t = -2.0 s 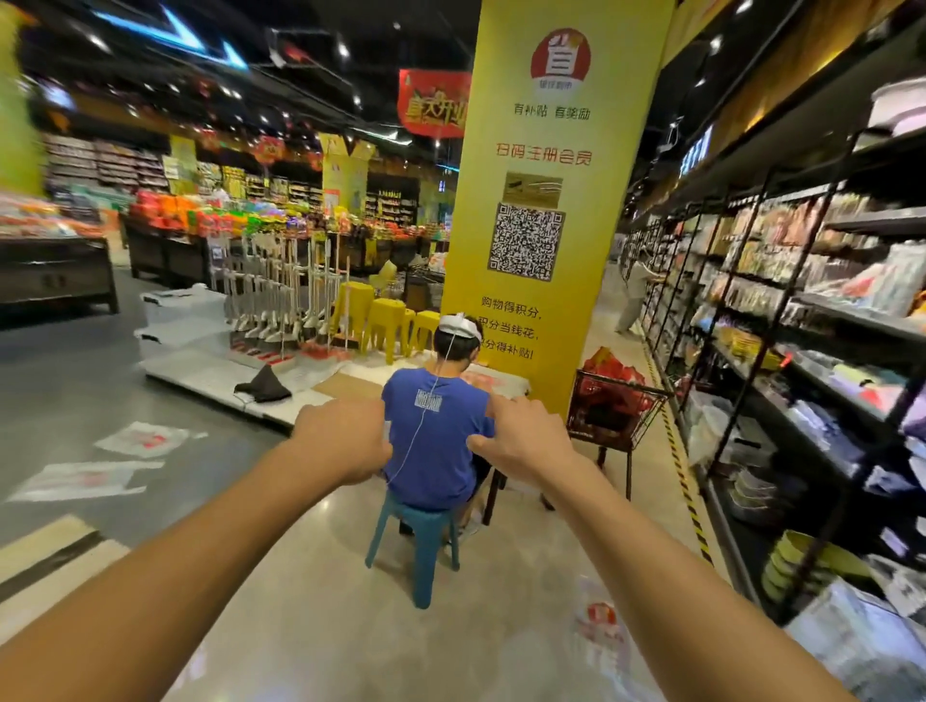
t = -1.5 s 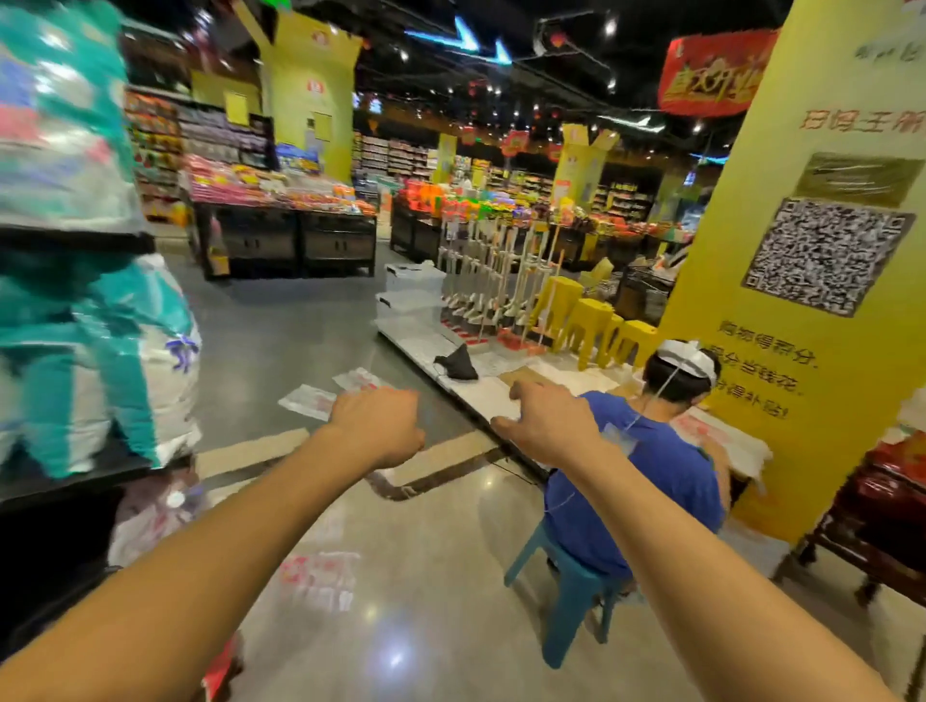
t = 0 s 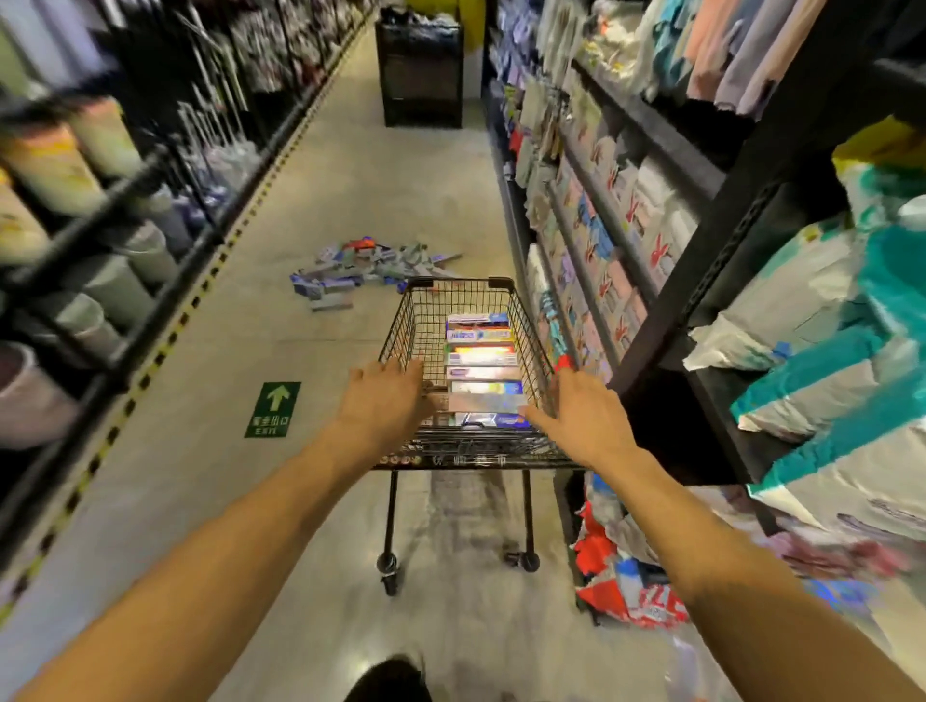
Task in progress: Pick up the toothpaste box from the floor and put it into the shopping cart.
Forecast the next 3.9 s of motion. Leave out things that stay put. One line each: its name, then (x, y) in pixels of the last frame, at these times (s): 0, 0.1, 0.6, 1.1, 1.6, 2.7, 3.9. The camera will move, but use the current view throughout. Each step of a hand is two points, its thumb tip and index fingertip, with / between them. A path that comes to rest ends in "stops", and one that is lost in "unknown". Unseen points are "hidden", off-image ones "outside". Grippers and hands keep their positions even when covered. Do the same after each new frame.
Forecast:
black wire shopping cart: (463, 379) (463, 379) (464, 372) (461, 324) (463, 266) (484, 211) (480, 260)
left hand: (444, 400)/(412, 378) (445, 424)/(410, 403) (440, 463)/(396, 465) (435, 408)/(403, 407) (445, 330)/(418, 334) (473, 258)/(447, 263) (290, 20)/(271, 16)
right hand: (521, 408)/(561, 398) (519, 428)/(556, 412) (496, 463)/(527, 465) (486, 396)/(515, 409) (488, 328)/(515, 339) (510, 253)/(534, 264) (323, 22)/(341, 16)

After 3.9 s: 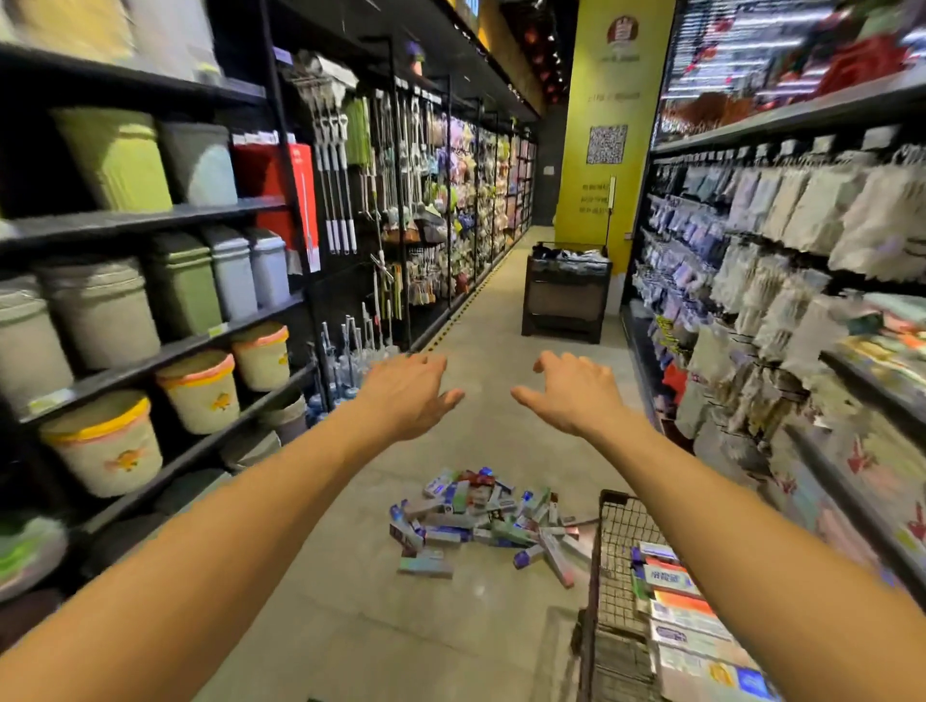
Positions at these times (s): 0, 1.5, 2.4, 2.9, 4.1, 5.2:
white and peach toothpaste box: hidden hidden (455, 518) (460, 512) (618, 393) (692, 556)
green floral toothpaste box: hidden (496, 404) (510, 535) (505, 522) (661, 424) (719, 648)
left hand: (463, 390)/(436, 375) (490, 374)/(493, 368) (450, 520)/(458, 511) (459, 515)/(462, 503) (617, 404)/(619, 391) (694, 567)/(696, 548)
right hand: (512, 386)/(539, 368) (523, 388)/(533, 384) (516, 542)/(520, 527) (514, 530)/(517, 520) (640, 428)/(661, 445) (696, 628)/(693, 653)

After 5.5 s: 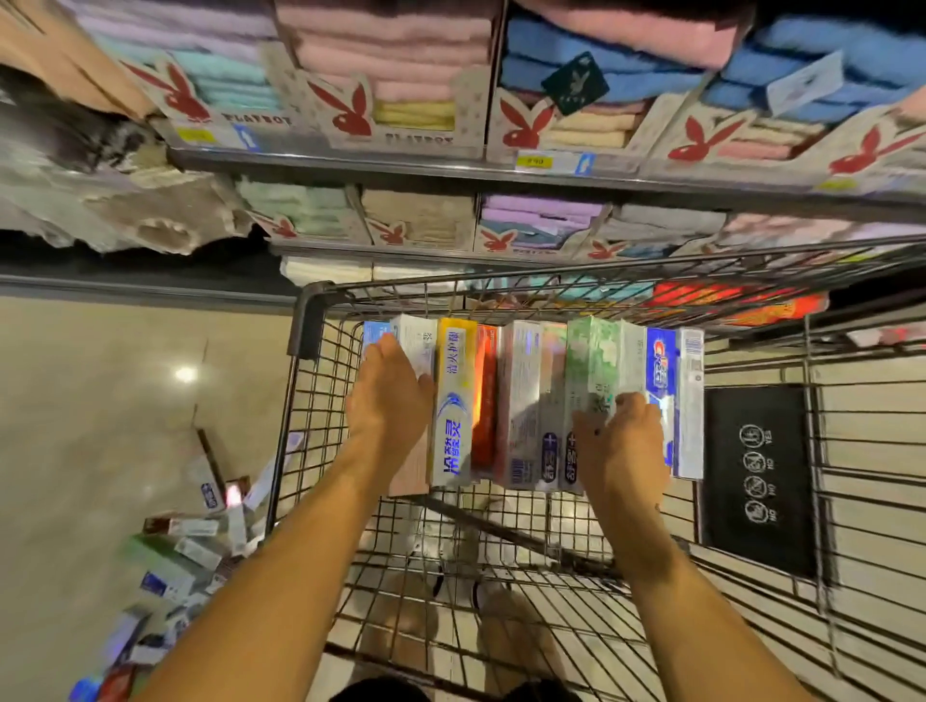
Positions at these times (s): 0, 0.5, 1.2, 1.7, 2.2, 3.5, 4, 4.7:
white toothpaste box with blue end: (298, 564) (298, 564) (298, 564) (298, 564) (298, 564) (120, 629) outside (224, 511)
white toothpaste box with pink end: (292, 519) (292, 519) (292, 519) (292, 519) (292, 519) (152, 547) outside (542, 465)
left hand: (428, 370)/(402, 352) (448, 296)/(404, 244) unknown
right hand: (582, 404)/(606, 406) (690, 325)/(748, 281) unknown

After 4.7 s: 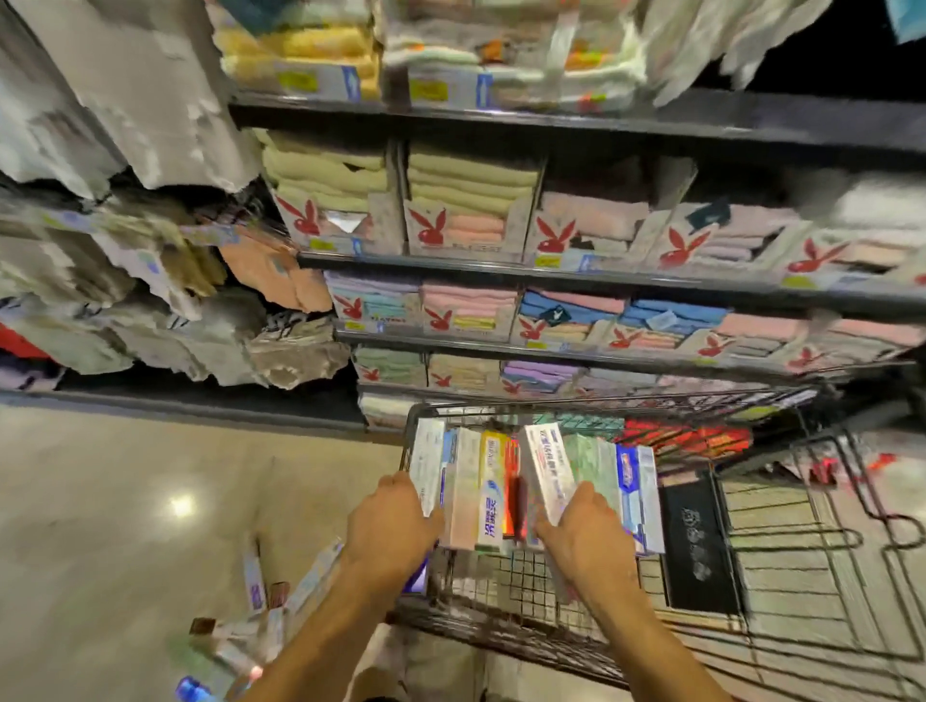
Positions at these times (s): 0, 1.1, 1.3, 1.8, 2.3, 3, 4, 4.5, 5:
white toothpaste box with blue end: (424, 485) (441, 463) (438, 489) stops
white toothpaste box with pink end: (550, 481) (516, 481) (522, 486) stops
long green and silver toothpaste box: (193, 674) (193, 674) (193, 674) (193, 674) (193, 674) (193, 674) (189, 676) (163, 685) outside
left hand: (442, 501)/(414, 488) (448, 456)/(433, 440) (451, 416)/(441, 401) (377, 323)/(349, 299) outside outside outside outside outside
right hand: (536, 504)/(576, 490) (509, 469)/(535, 464) (533, 435)/(562, 425) (513, 309)/(547, 275) outside/(28, 458) outside (197, 695)/(207, 659) (185, 694)/(193, 666) outside/(13, 694)

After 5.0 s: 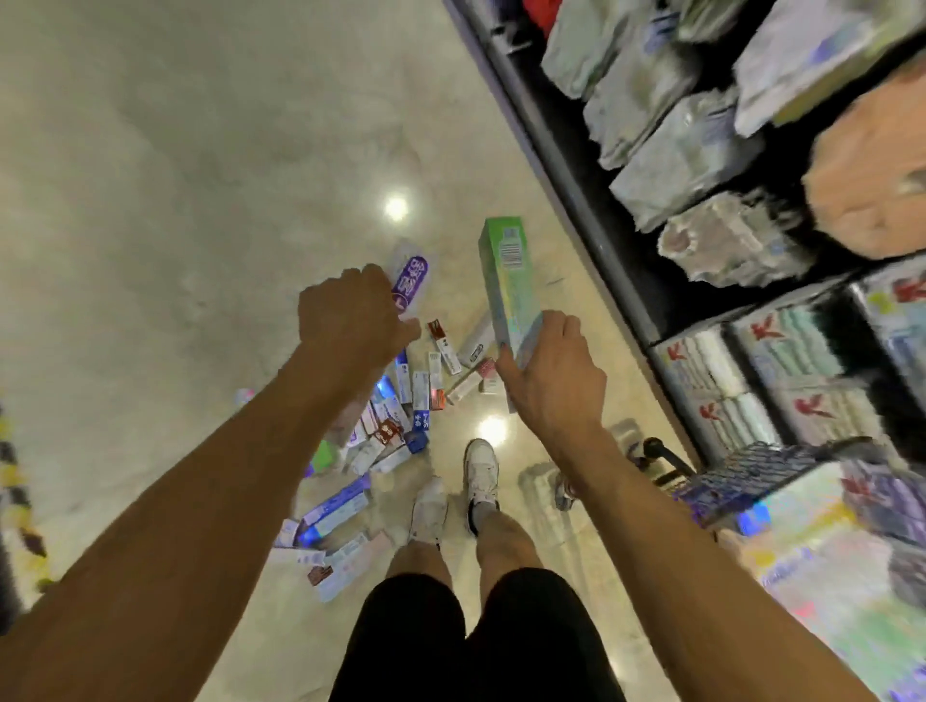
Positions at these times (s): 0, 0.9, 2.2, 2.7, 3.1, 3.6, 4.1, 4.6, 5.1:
white toothpaste box with purple logo: (395, 301) outside (881, 576) (859, 587) stops
long green and silver toothpaste box: (509, 290) outside (925, 668) (923, 697) stops
left hand: (417, 318)/(372, 295) outside (915, 554)/(910, 519) outside outside outside/(774, 652) (165, 499)/(119, 460) (326, 430)/(310, 423) (357, 420)/(332, 411)
right hand: (502, 342)/(541, 327) outside outside outside outside outside (447, 471)/(479, 384) (396, 402)/(409, 373) (411, 414)/(424, 399)

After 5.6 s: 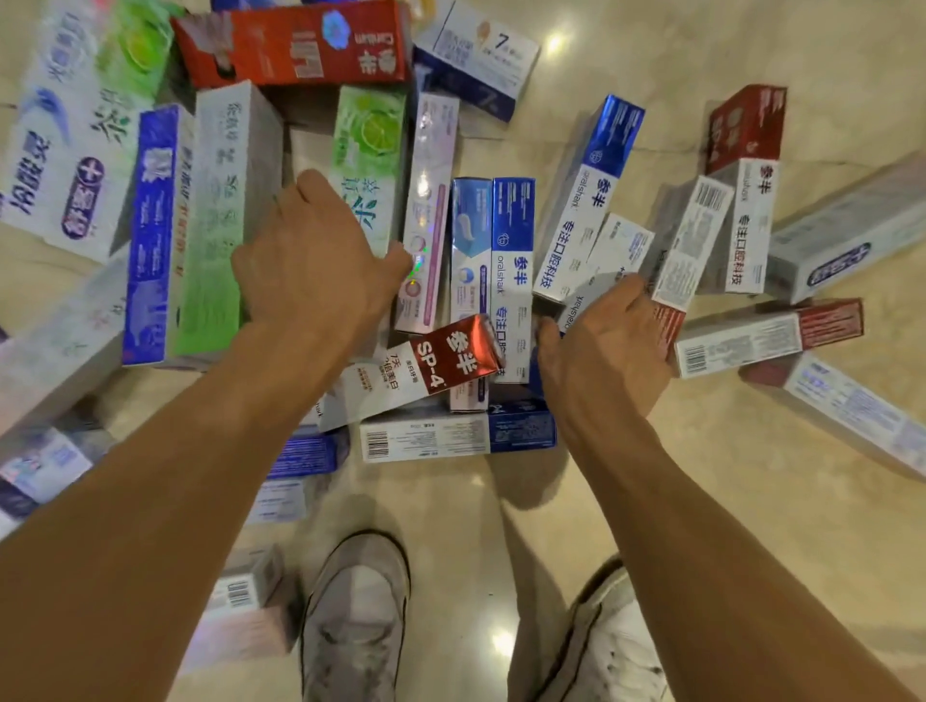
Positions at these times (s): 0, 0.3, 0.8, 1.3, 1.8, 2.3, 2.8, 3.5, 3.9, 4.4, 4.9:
lime green and white toothpaste box: (362, 195) (330, 198) hidden hidden hidden hidden hidden hidden hidden hidden hidden
blue and white SP-4 toothpaste box: (593, 290) (640, 284) hidden hidden hidden hidden hidden hidden hidden hidden hidden
left hand: (400, 240)/(315, 204) (380, 251)/(260, 197) unknown
right hand: (550, 318)/(634, 286) (608, 306)/(691, 268) unknown

